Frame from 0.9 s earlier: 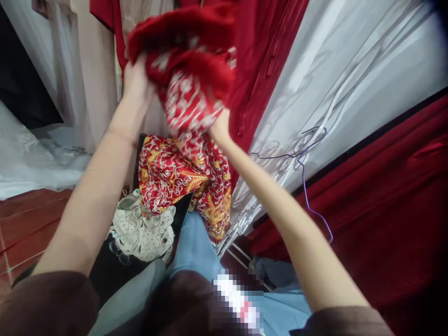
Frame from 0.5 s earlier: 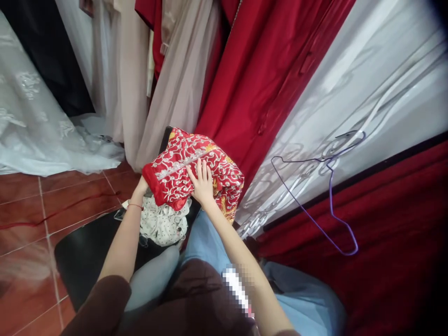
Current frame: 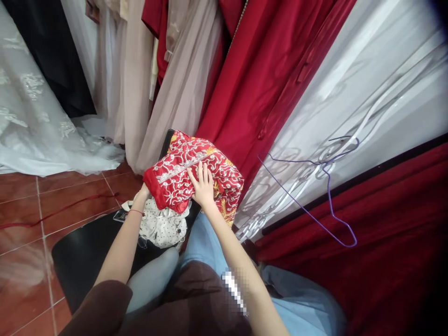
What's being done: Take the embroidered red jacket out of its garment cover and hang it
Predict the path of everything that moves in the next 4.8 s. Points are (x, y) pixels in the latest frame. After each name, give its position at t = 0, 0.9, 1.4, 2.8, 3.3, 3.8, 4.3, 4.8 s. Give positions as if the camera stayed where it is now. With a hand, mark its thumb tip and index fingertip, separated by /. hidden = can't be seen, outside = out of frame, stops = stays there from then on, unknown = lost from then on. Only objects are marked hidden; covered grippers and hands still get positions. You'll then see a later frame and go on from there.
red embroidered skirt: (188, 174) (190, 171) (265, 204) (282, 234) (282, 232) (286, 231) (283, 235) (277, 224)
purple wire hanger: (314, 185) (314, 185) (314, 185) (314, 185) (317, 180) (315, 180) (321, 182) (329, 175)
left hand: (160, 177)/(161, 175) (185, 162)/(183, 164) (250, 158)/(253, 158) (271, 192)/(270, 193) (267, 197)/(271, 197) (249, 212)/(243, 208) (250, 189)/(247, 191) (253, 157)/(251, 155)
right hand: (193, 190)/(190, 169) (212, 152)/(200, 138) (321, 203)/(320, 179) unknown

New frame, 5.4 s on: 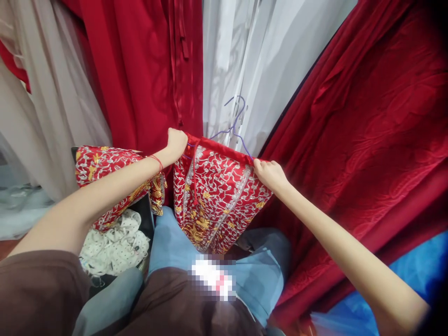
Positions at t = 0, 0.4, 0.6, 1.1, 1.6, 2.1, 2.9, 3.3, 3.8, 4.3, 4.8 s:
red embroidered skirt: (216, 194) (220, 196) (222, 196) (222, 200) (219, 199) (214, 196) (221, 190) (223, 185) (223, 187) (221, 189) (215, 190)
left hand: (185, 140)/(184, 141) (212, 144)/(209, 152) (207, 139)/(206, 141) (200, 147)/(199, 152) (199, 156)/(202, 152) (198, 153)/(196, 145) (195, 151)/(192, 141) (185, 189)/(185, 187) (196, 204)/(196, 205) (197, 203)/(198, 206) (200, 197)/(200, 202)
right hand: (258, 166)/(258, 165) (264, 163)/(263, 163) (267, 161)/(265, 161) (238, 171)/(238, 153) (212, 155)/(203, 149) (207, 117)/(206, 117) (197, 191)/(199, 195) (195, 191)/(198, 197) (195, 202)/(198, 206) (196, 191)/(196, 196) (204, 156)/(204, 159)

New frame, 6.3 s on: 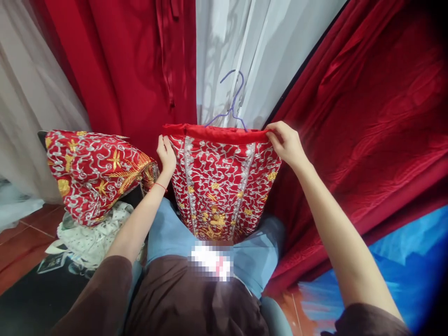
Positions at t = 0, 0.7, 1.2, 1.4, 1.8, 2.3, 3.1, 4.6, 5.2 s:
right hand: (268, 133)/(263, 133) (260, 152)/(255, 150) (192, 173)/(190, 174) (198, 177)/(196, 177) (196, 187)/(199, 190) (203, 183)/(201, 179) (188, 141)/(188, 147) (186, 212)/(189, 217) (196, 169)/(196, 170)

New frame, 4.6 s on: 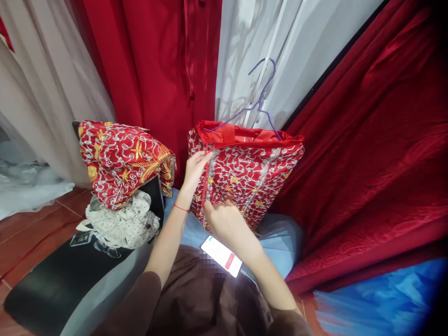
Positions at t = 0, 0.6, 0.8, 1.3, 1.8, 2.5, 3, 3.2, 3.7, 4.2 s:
red embroidered skirt: (242, 175) (238, 179) stops
left hand: (214, 153)/(212, 155) (214, 167)/(213, 176) (215, 168)/(216, 174) (215, 168)/(216, 175) (211, 164)/(212, 173) (211, 141)/(205, 149) (219, 134)/(215, 126) (218, 130)/(215, 126) (215, 132)/(212, 134) (197, 133)/(198, 138)
right hand: (204, 205)/(205, 211) (214, 164)/(214, 164) (214, 164)/(218, 162) (223, 162)/(222, 167) (228, 162)/(220, 161) (249, 139)/(246, 142) (221, 138)/(224, 130) (222, 135)/(220, 133) (220, 130)/(220, 131) (220, 138)/(219, 141)

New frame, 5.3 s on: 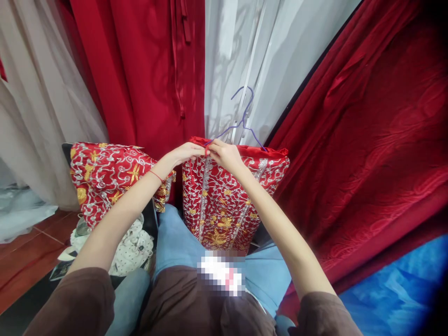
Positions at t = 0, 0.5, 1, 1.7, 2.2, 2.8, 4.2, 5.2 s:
red and gold embroidered jacket: (111, 179) (111, 179) (111, 179) (111, 179) (111, 179) (111, 179) (127, 152) (174, 167)
left hand: (211, 154)/(208, 156) (195, 147)/(193, 149) (188, 145)/(187, 144) (188, 149)/(186, 152) (198, 145)/(197, 145) (198, 137)/(196, 135) unknown
right hand: (209, 151)/(206, 150) (224, 149)/(222, 150) (231, 153)/(228, 149) (236, 153)/(234, 151) (274, 159)/(275, 160) (277, 148)/(280, 149) (154, 117)/(157, 118) (178, 129)/(176, 134)

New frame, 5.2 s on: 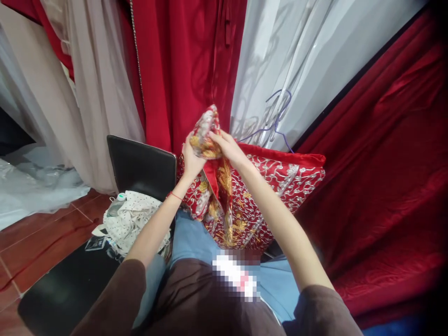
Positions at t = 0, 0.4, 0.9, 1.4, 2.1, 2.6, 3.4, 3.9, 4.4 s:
red embroidered skirt: (260, 196) (261, 199) (255, 201) (254, 204) (269, 207) stops
red and gold embroidered jacket: (204, 166) (195, 150) (203, 153) (216, 163) (261, 137) (263, 141) (256, 131) (247, 144) (246, 168)
purple wire hanger: (271, 136) (271, 136) (281, 139) (275, 137) (317, 137) stops
left hand: (208, 151)/(193, 129) (187, 110)/(182, 104) (204, 114)/(198, 112) (240, 141)/(232, 142) (255, 134)/(250, 137) (241, 140)/(239, 140) (220, 107)/(221, 100) (242, 131)/(235, 122) unknown
right hand: (212, 130)/(207, 135) (222, 148)/(227, 145) (243, 161)/(232, 154) (286, 145)/(283, 152) (266, 146)/(265, 151) (276, 139)/(280, 145) (291, 140)/(291, 148) (305, 147)/(320, 154) (313, 147)/(307, 155)

